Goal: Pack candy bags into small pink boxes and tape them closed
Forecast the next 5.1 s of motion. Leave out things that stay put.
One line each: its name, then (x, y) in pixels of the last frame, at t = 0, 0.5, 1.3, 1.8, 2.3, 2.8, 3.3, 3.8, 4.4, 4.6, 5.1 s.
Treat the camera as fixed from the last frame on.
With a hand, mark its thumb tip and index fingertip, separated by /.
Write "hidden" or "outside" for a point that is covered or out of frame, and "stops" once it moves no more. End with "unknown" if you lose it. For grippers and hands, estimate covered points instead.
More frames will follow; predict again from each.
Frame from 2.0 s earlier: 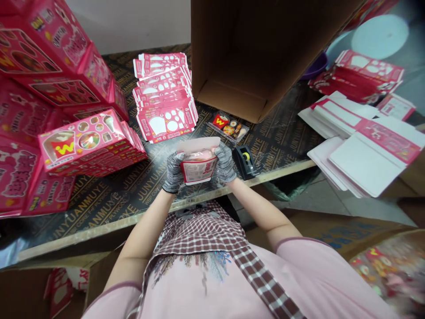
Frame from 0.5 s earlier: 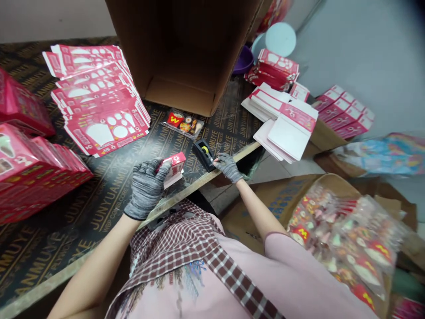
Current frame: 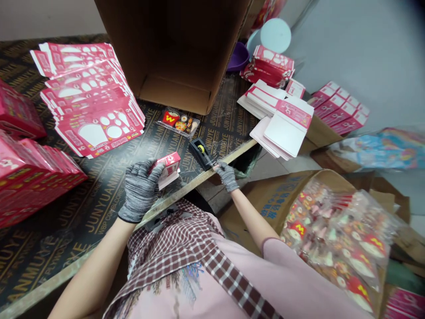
small pink candy box: (166, 169) (166, 168) (164, 170) (156, 169) (142, 181) (142, 188) (147, 189) (161, 164) (158, 168) stops
left hand: (155, 174)/(162, 164) (155, 174)/(161, 162) (157, 165)/(156, 162) (132, 179)/(138, 172) (116, 171)/(128, 165) (133, 188)/(127, 184) (137, 191)/(138, 187) (149, 172)/(156, 160) (146, 171)/(155, 159) (148, 172)/(156, 160) (150, 176)/(154, 162)
right hand: (214, 165)/(215, 167) (200, 165)/(193, 164) (160, 199)/(164, 204) unknown

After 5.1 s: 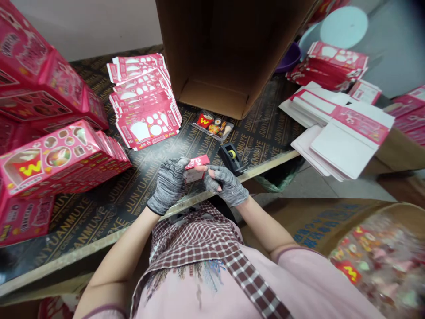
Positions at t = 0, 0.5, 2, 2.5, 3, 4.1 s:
small pink candy box: (195, 168) (197, 166) (111, 198) (106, 203) stops
small pink candy box: (149, 125) (149, 125) (149, 129) (158, 133) (171, 140) (171, 169)
left hand: (184, 173)/(190, 161) (194, 170)/(193, 164) (99, 204)/(90, 200) (158, 173)/(157, 166) (168, 157)/(155, 143) (185, 178)/(171, 153)
right hand: (210, 171)/(196, 172) (201, 172)/(196, 179) (166, 127)/(178, 114) unknown

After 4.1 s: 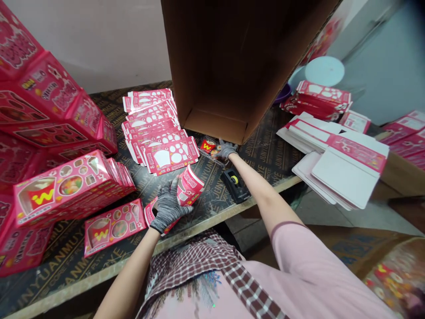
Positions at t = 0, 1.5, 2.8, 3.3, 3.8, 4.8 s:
small pink candy box: (176, 197) (158, 223) (187, 189) (196, 190) (194, 199) (199, 203)
clear candy bag with red W packet: (214, 150) (224, 236) (177, 164) (195, 173) (190, 192) hidden
left hand: (189, 204)/(176, 178) (181, 236)/(179, 212) (175, 204)/(170, 183) (189, 213)/(185, 200) (173, 191)/(176, 190) (193, 203)/(191, 196)
right hand: (213, 154)/(220, 139) (209, 238)/(214, 229) (196, 197)/(197, 192) (205, 168)/(197, 170) (205, 178)/(196, 172) (211, 198)/(206, 193)

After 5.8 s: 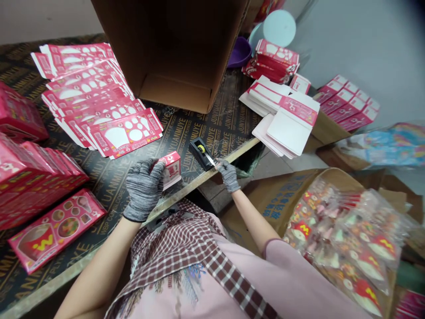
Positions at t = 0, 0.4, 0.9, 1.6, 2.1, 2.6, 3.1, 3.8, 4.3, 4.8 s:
small pink candy box: (168, 170) (170, 170) (167, 172) (167, 166) (151, 178) (152, 185) (150, 186) (156, 187) (162, 176) (161, 173)
left hand: (161, 170)/(163, 162) (160, 171)/(164, 163) (158, 176)/(164, 166) (134, 176)/(101, 153) (131, 171)/(140, 162) (134, 180)/(132, 179) (134, 179)/(132, 180) (138, 196)/(141, 190) (147, 183)/(155, 170) (146, 181)/(154, 166)
right hand: (215, 164)/(214, 164) (216, 162)/(215, 166) (173, 171)/(162, 177) (177, 164)/(161, 177) (155, 152)/(146, 154) unknown

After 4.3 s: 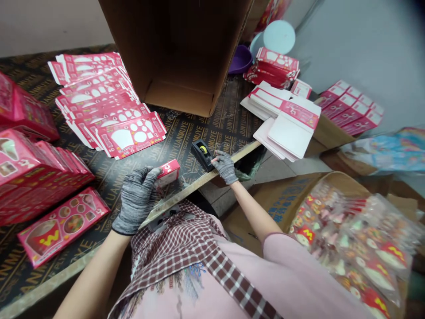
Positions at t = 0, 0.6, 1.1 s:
right hand: (213, 161)/(214, 162) (218, 164)/(215, 168) (171, 172)/(160, 177)

